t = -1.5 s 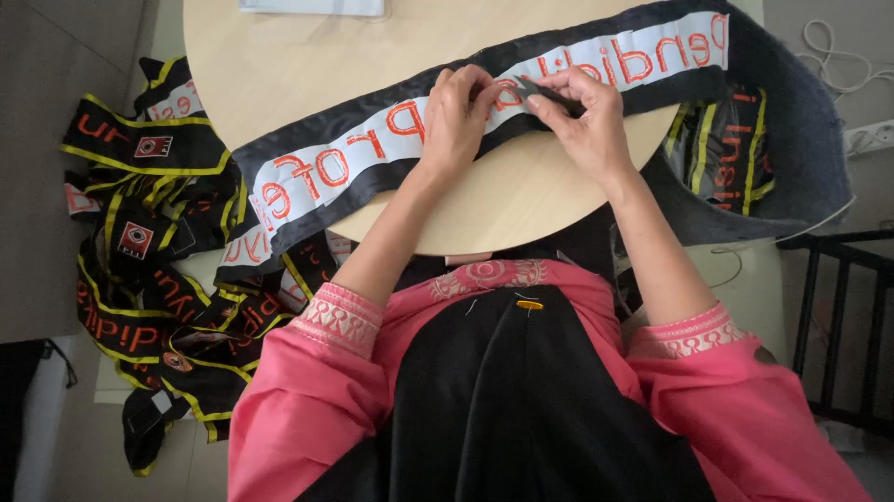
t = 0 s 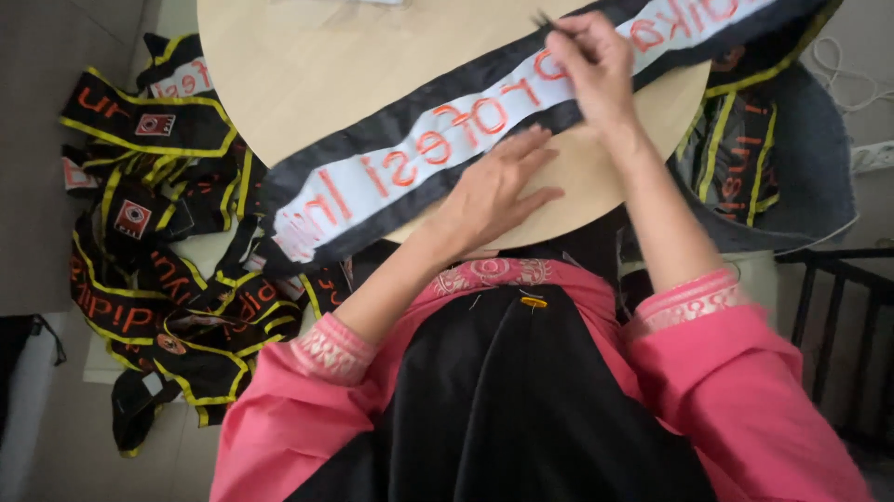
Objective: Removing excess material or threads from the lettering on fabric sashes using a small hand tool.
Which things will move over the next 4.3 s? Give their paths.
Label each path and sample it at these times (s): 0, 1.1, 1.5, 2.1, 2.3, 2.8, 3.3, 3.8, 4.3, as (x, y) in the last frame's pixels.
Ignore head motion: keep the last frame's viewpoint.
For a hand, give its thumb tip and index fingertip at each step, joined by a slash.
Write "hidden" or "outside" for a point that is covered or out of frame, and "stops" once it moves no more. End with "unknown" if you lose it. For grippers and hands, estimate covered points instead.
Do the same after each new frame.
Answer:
black sash with white strip and orange lettering: (524, 98) (540, 87) (541, 88) (525, 105) (524, 107) (522, 107) (520, 111) (517, 112) (527, 86)
small black thread snips: (562, 33) (598, 36) (597, 37) (556, 88) (555, 87) (547, 90) (544, 90) (538, 88) (585, 43)
left hand: (559, 193)/(555, 152) (472, 93)/(491, 80) (476, 94)/(498, 88) (507, 77)/(499, 85) (509, 77)/(500, 84) (507, 78)/(500, 85) (501, 76)/(494, 86) (500, 73)/(500, 76) (562, 295)/(523, 284)
right hand: (551, 37)/(556, 30) (587, 35)/(594, 31) (586, 38)/(592, 32) (541, 100)/(545, 83) (537, 97)/(539, 80) (530, 99)/(532, 83) (530, 101)/(530, 82) (517, 96)/(517, 82) (562, 50)/(569, 34)

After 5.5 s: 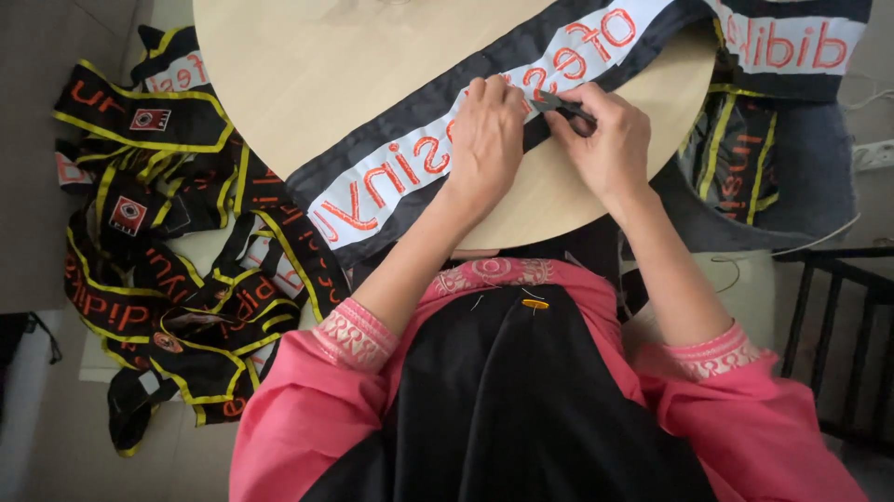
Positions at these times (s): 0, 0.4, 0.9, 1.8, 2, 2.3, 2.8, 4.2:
small black thread snips: (562, 107) (558, 106) (547, 98) (577, 68) (581, 81) (562, 106) (554, 112) (542, 103)
left hand: (505, 106)/(512, 117) (525, 106)/(513, 99) (523, 108)/(510, 94) (533, 102)/(508, 84) (528, 89)/(517, 96) (521, 80)/(514, 88) (494, 77)/(510, 69) (523, 74)/(516, 84)
right hand: (550, 113)/(563, 103) (546, 110)/(560, 101) (538, 101)/(549, 89) (564, 70)/(566, 62) (563, 85)/(570, 78) (548, 111)/(566, 105) (537, 111)/(559, 107) (532, 103)/(555, 96)

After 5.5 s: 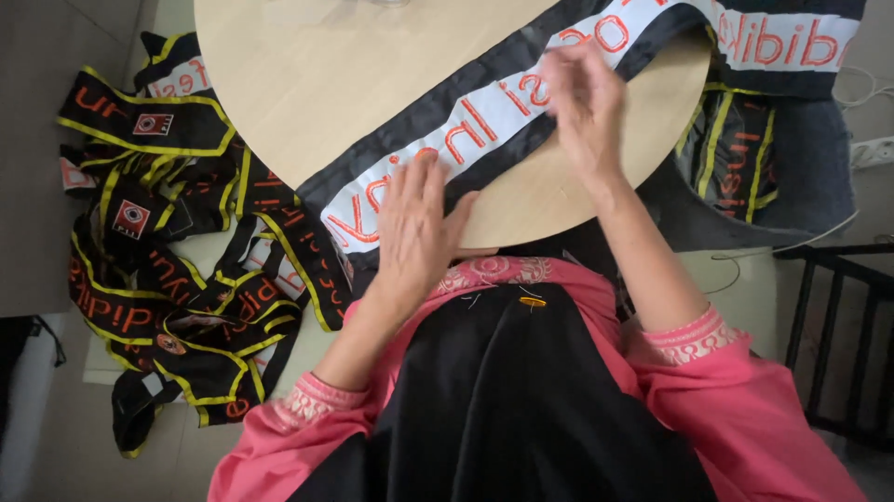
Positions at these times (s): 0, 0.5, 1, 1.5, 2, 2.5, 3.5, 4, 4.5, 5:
black sash with white strip and orange lettering: (528, 95) (537, 95) (518, 94) (531, 99) (531, 93) (529, 91) (539, 78) (534, 89) stops
small black thread snips: (570, 78) (532, 39) (561, 84) (495, 141) (495, 135) (493, 135) (522, 105) (510, 142) (494, 143) (506, 129)
left hand: (474, 190)/(448, 171) (555, 172)/(544, 98) (436, 111)/(448, 74) (474, 146)/(452, 112) (469, 142)/(462, 133) (465, 127)/(456, 133) (481, 127)/(459, 122) (456, 122)/(454, 126) (476, 115)/(465, 123) (457, 102)/(454, 111)
right hand: (549, 61)/(543, 64) (547, 41)/(526, 53) (545, 87)/(551, 79) (490, 146)/(509, 141) (479, 142)/(509, 130) (484, 137)/(507, 134) (512, 108)/(529, 109) (491, 144)/(514, 142) (476, 138)/(500, 134) (494, 134)/(517, 135)

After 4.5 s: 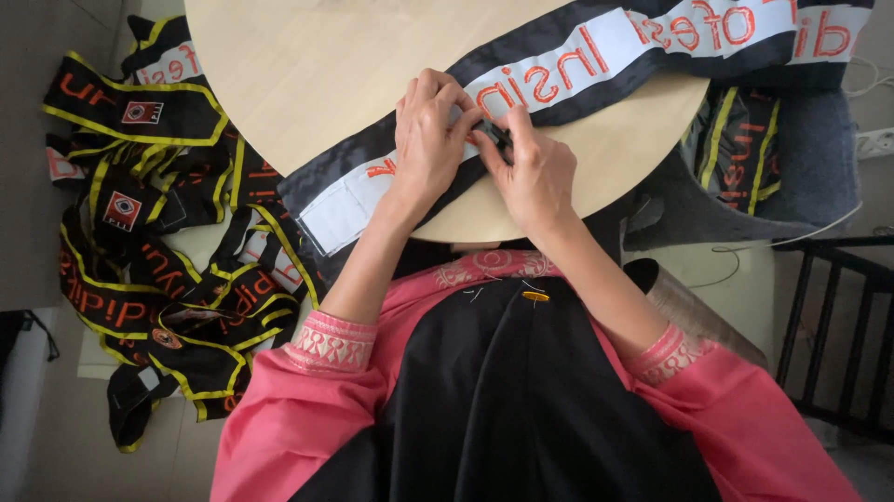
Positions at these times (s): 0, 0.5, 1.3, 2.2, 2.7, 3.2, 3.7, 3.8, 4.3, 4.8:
black sash with white strip and orange lettering: (538, 82) (537, 85) (543, 84) (554, 79) (554, 81) (499, 85) (493, 87) (498, 82) stops
small black thread snips: (496, 137) (509, 123) (506, 129) (507, 117) (503, 114) (528, 57) (544, 61) (548, 58) (546, 62) (544, 64)
left hand: (478, 108)/(467, 116) (459, 94)/(456, 104) (472, 101)/(467, 113) (477, 97)/(474, 100) (473, 96)/(472, 102) (552, 278)/(516, 273) (478, 189)/(448, 140) (432, 163)/(390, 127) (429, 82)/(431, 93) (434, 92)/(412, 96)
right hand: (477, 132)/(503, 128) (497, 128)/(521, 129) (490, 129)/(519, 124) (487, 124)/(516, 114) (480, 120)/(506, 111) (509, 52)/(531, 50) (515, 49)/(524, 50) (517, 50)/(527, 55) (513, 56)/(525, 61) (511, 55)/(521, 58)

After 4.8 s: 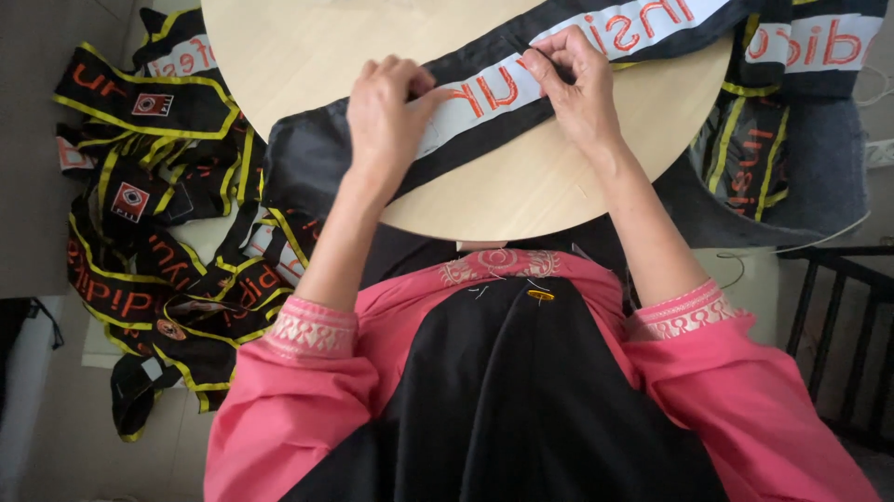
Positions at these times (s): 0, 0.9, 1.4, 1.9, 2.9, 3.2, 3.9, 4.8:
small black thread snips: (559, 66) (553, 66) (551, 67) (550, 67) (544, 64) (546, 64) (540, 65) (535, 63)
left hand: (448, 91)/(425, 94) (460, 71)/(461, 65) (490, 81)/(487, 84) (329, 58)/(338, 110) (397, 166)/(397, 161) (394, 160)/(390, 170) (359, 176)/(363, 188) (405, 187)/(401, 198)

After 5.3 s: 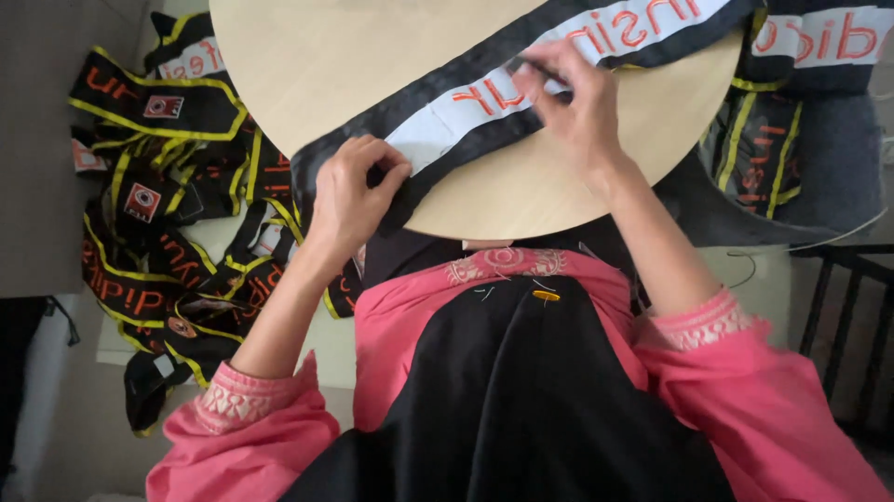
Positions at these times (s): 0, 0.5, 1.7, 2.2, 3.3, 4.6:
black sash with white strip and orange lettering: (506, 89) (511, 85) (535, 69) stops
small black thread snips: (542, 77) (451, 164) (489, 96) (484, 94) (478, 92) (498, 88)
left hand: (404, 168)/(398, 175) (406, 163)/(398, 164) (405, 155)/(400, 166) (422, 151)/(432, 157) (463, 273)/(458, 258) (343, 124)/(334, 47)
right hand: (519, 74)/(525, 60) (438, 176)/(445, 161) (468, 95)/(479, 89) (466, 96)/(480, 89) (464, 100)/(477, 91) (479, 85)/(484, 99)

